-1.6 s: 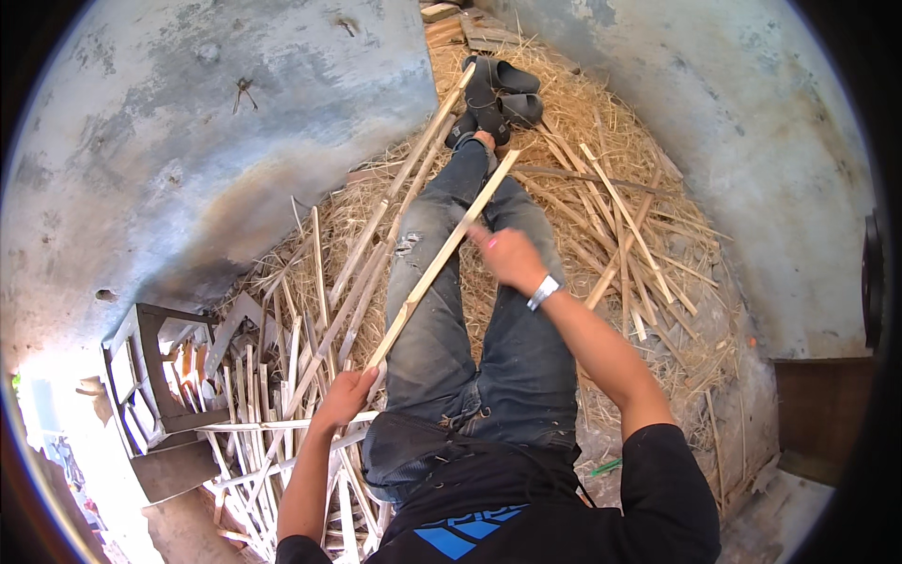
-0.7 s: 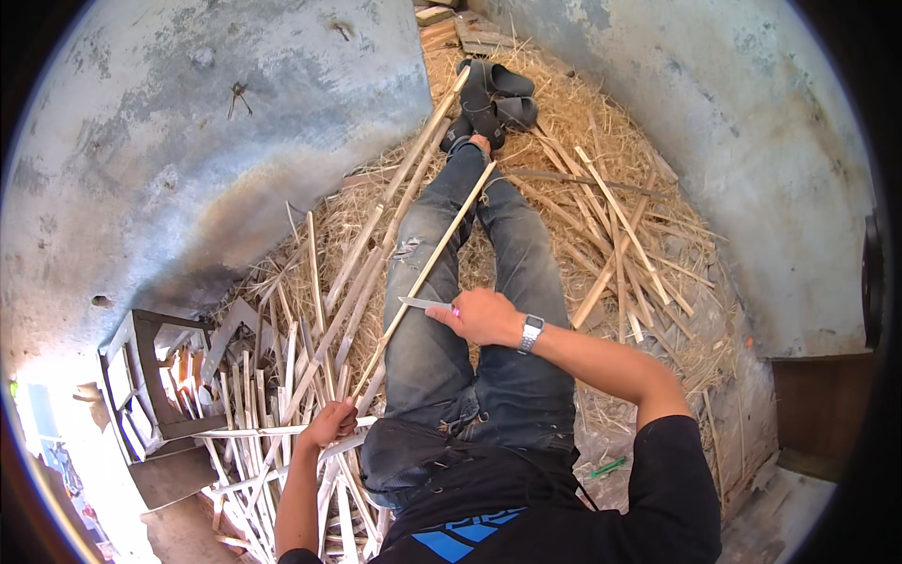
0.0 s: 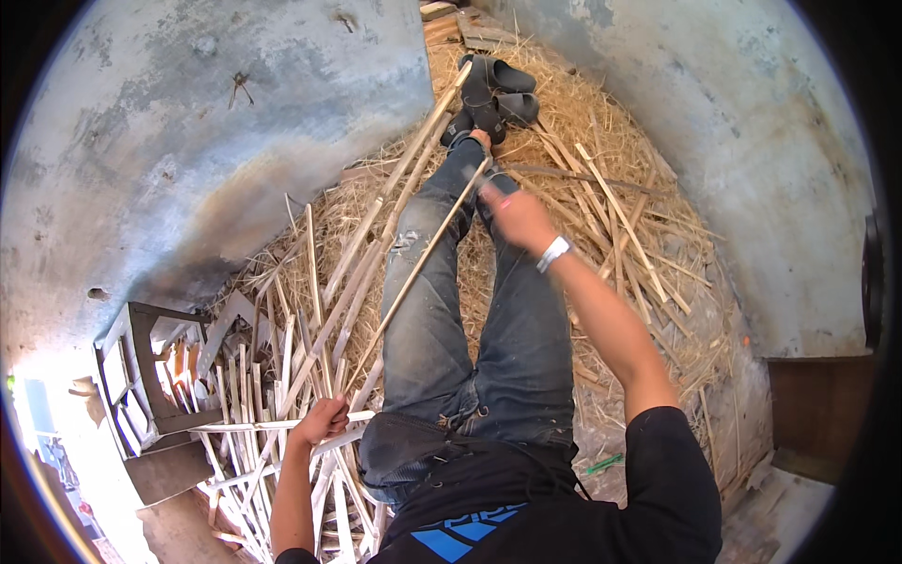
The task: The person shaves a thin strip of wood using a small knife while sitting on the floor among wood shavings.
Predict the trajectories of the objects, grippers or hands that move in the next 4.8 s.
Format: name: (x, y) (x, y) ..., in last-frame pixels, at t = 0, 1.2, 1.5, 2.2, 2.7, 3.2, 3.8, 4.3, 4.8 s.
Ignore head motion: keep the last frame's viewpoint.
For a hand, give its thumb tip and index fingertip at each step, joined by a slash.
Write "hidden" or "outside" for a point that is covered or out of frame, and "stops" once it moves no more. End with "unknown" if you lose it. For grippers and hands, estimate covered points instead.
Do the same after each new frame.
long thin bamboo strip: (402, 293) (415, 279) (408, 287) (405, 285) (405, 300) (416, 282) (406, 296) stops
small knife with pink handle: (495, 196) (452, 240) (428, 280) (439, 259) (487, 210) (471, 241) (438, 293) (438, 285) (447, 279)
left hand: (345, 389)/(332, 416) (360, 366)/(356, 404) (364, 370)/(361, 407) (350, 389)/(346, 425) (349, 405)/(341, 433) (368, 382)/(360, 415) (352, 397)/(343, 422) (348, 398)/(337, 425) (346, 400)/(335, 426)
right hand: (490, 196)/(512, 227) (434, 245)/(467, 268) (422, 280)/(457, 287) (430, 256)/(461, 274) (474, 204)/(502, 239) (451, 251)/(479, 269) (434, 291)/(465, 293) (437, 272)/(467, 282) (447, 271)/(477, 269)

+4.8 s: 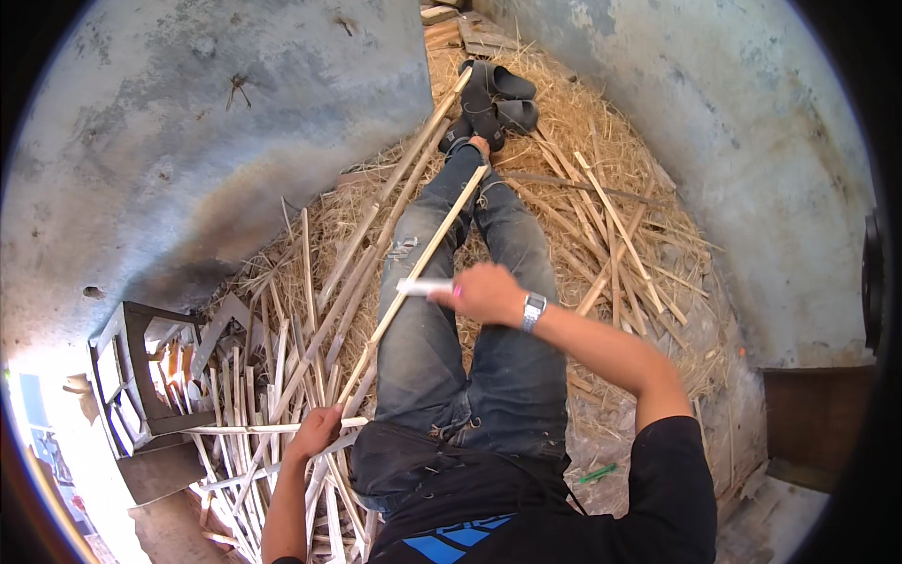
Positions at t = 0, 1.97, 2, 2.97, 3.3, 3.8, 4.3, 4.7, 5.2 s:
long thin bamboo strip: (396, 305) (403, 297) (401, 296) (387, 302) (383, 306) (390, 312) (387, 311) (399, 308) (408, 289)
small knife with pink handle: (444, 288) (486, 203) (485, 203) (482, 215) (494, 208) (464, 254) (474, 241) (532, 193) (518, 191)
left hand: (339, 406)/(327, 431) (350, 401)/(335, 414) (349, 402)/(334, 414) (333, 407)/(324, 419) (329, 408)/(321, 420) (335, 415)/(324, 427) (336, 414)/(324, 424) (338, 413)/(328, 424) (354, 361)/(345, 360)
right hand: (444, 280)/(474, 278) (466, 203)/(496, 233) (465, 203)/(495, 233) (471, 225)/(494, 244) (488, 207)/(511, 225) (455, 250)/(483, 269) (470, 232)/(497, 244) (522, 181)/(523, 212) (501, 184)/(500, 199)

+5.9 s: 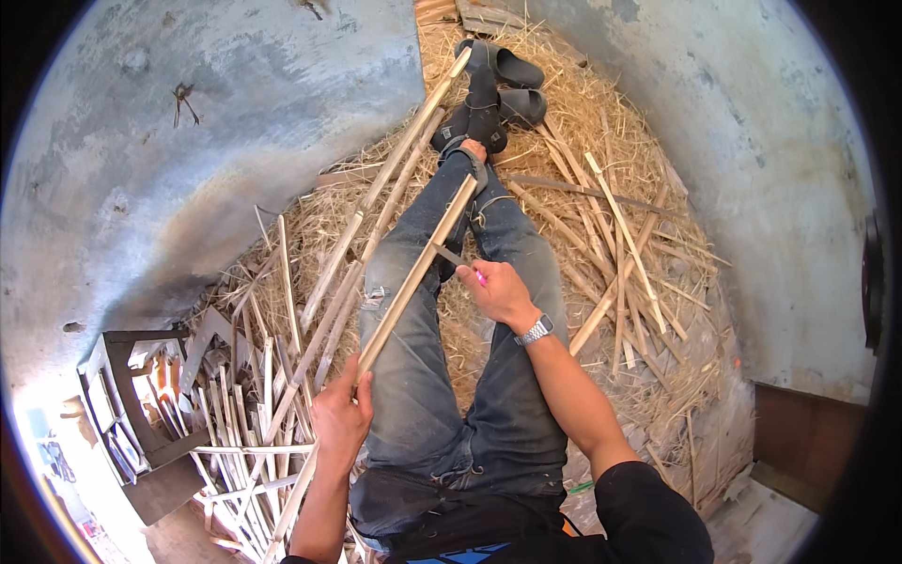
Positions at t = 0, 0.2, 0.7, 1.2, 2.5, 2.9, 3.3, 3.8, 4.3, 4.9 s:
long thin bamboo strip: (383, 330) (379, 331) (358, 346) (364, 386) (363, 367) (368, 355) (369, 356) (377, 349) stops
small knife with pink handle: (468, 268) (466, 270) (460, 259) (486, 208) (507, 238) (493, 260) (500, 224) (470, 274) (503, 258) (496, 275)
left hand: (367, 376)/(353, 356) (365, 373)/(351, 352) (344, 394)/(330, 378) (326, 454)/(316, 439) (332, 439)/(320, 423) (336, 427)/(323, 410) (337, 431)/(323, 414) (342, 422)/(327, 403) stops
right hand: (461, 266)/(479, 285) (456, 269)/(482, 290) (446, 268)/(470, 287) (485, 216)/(490, 252) (502, 244)/(495, 258) (462, 257)/(479, 257) (489, 240)/(493, 239) (483, 303)/(470, 271) (507, 275)/(502, 234) (511, 297)/(480, 260)

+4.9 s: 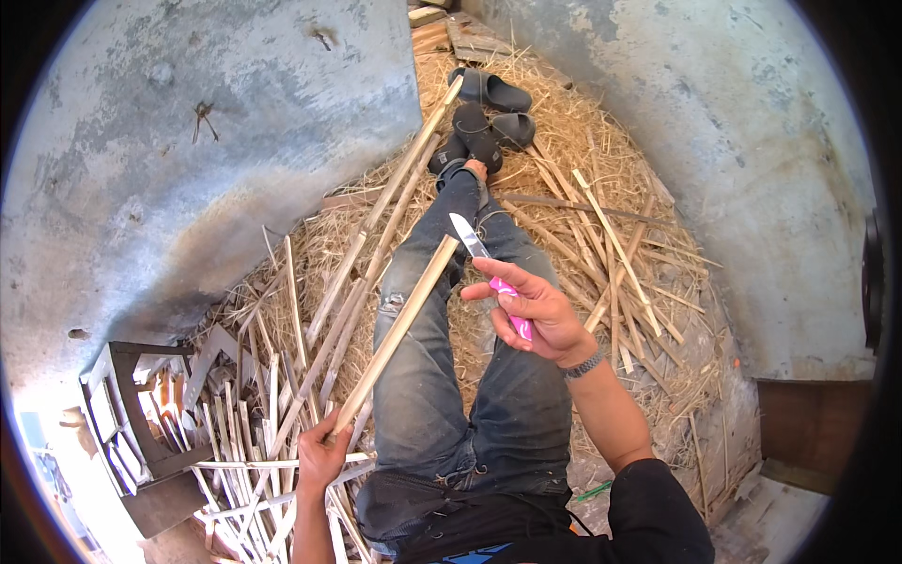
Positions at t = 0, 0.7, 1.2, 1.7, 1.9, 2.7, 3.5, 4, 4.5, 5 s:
long thin bamboo strip: (381, 358) (381, 359) (403, 358) (392, 357) (398, 351) (402, 335) (395, 352) (394, 369) (396, 375) (400, 368)
small knife with pink handle: (492, 274) (517, 268) (487, 283) (470, 285) (473, 257) (432, 293) (416, 322) (474, 327) (484, 253) (477, 274)
left hand: (348, 428)/(334, 412) (351, 428)/(335, 413) (394, 391)/(378, 376) (370, 416)/(355, 391) (377, 408)/(369, 385) (376, 382)/(386, 382) (374, 381)/(373, 403) (383, 421)/(369, 398) (389, 411)/(376, 394) (390, 401)/(379, 397)
right hand: (506, 293)/(477, 261) (537, 264)/(500, 266) (491, 296)/(481, 286) (474, 294)/(468, 266) (474, 266)/(471, 239) (441, 312)/(429, 290) (432, 330)/(413, 308) (475, 333)/(468, 308) (480, 256)/(481, 234) (477, 277)/(476, 255)

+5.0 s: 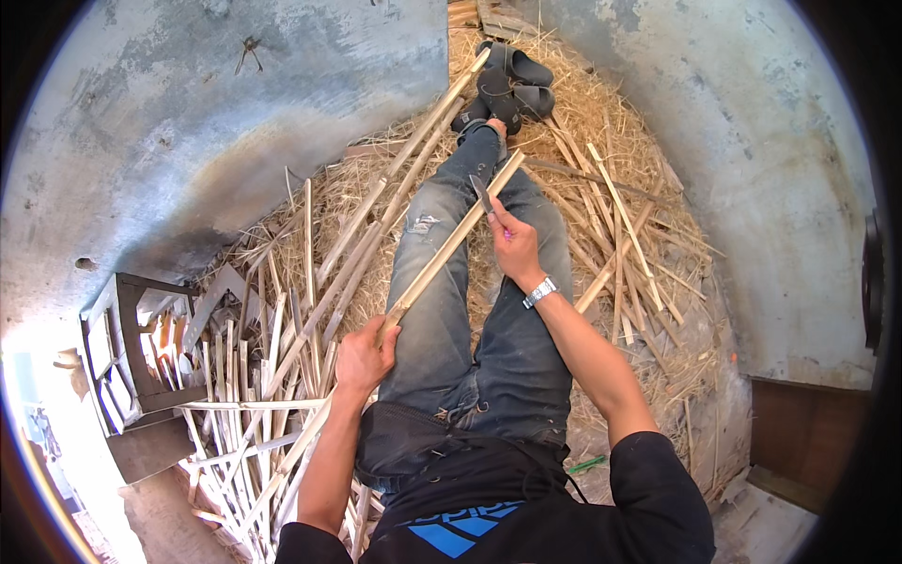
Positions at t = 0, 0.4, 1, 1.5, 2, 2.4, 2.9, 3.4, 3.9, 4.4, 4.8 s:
long thin bamboo strip: (410, 296) (408, 297) (414, 282) (420, 287) (421, 290) (419, 289) (409, 297) (405, 338) (405, 297) (382, 321) (421, 299)
small knife with pink handle: (492, 213) (492, 226) (514, 240) (444, 285) (443, 293) (440, 289) (433, 288) (550, 193) (452, 264) (582, 172) (483, 241)
left hand: (397, 327)/(386, 324) (394, 331)/(383, 324) (393, 341)/(387, 345) (400, 337)/(388, 335) (399, 340)/(387, 339) (398, 339)/(387, 339) (383, 349)/(370, 351) (361, 393)/(350, 393) (373, 356)/(365, 354) (330, 413)/(324, 413) (384, 354)/(371, 358)
right hand: (492, 215)/(492, 196) (491, 232)/(490, 212) (523, 235)/(505, 254) (437, 292)/(461, 310) (431, 297)/(457, 307) (434, 292)/(456, 308) (426, 297)/(456, 299) (539, 194)/(546, 217) (450, 264)/(475, 279) (574, 169)/(580, 202) (475, 238)/(491, 263)

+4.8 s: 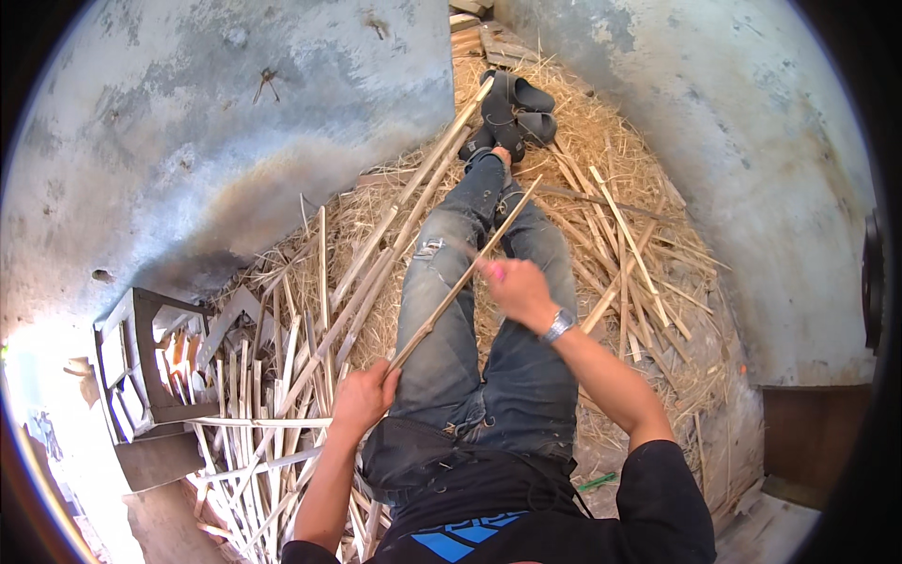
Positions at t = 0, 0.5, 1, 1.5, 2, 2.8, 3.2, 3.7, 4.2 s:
small knife with pink handle: (488, 265) (501, 246) (526, 219) (577, 189) (437, 313) (517, 218) (538, 209) (537, 223) (531, 213)
left hand: (395, 373)/(383, 377) (394, 377)/(390, 375) (368, 405)/(367, 404) (357, 422)/(353, 426) (389, 381)/(384, 394) (374, 401)/(366, 417) (375, 402)/(366, 414) (372, 398)/(373, 381) (372, 395)/(373, 376)
right hand: (480, 262)/(496, 286) (486, 257)/(502, 275) (518, 219)/(529, 245) (562, 192)/(573, 212) (438, 318)/(463, 320) (520, 217)/(515, 242) (538, 208)/(530, 234) (524, 214)/(528, 239) (534, 212)/(531, 242)

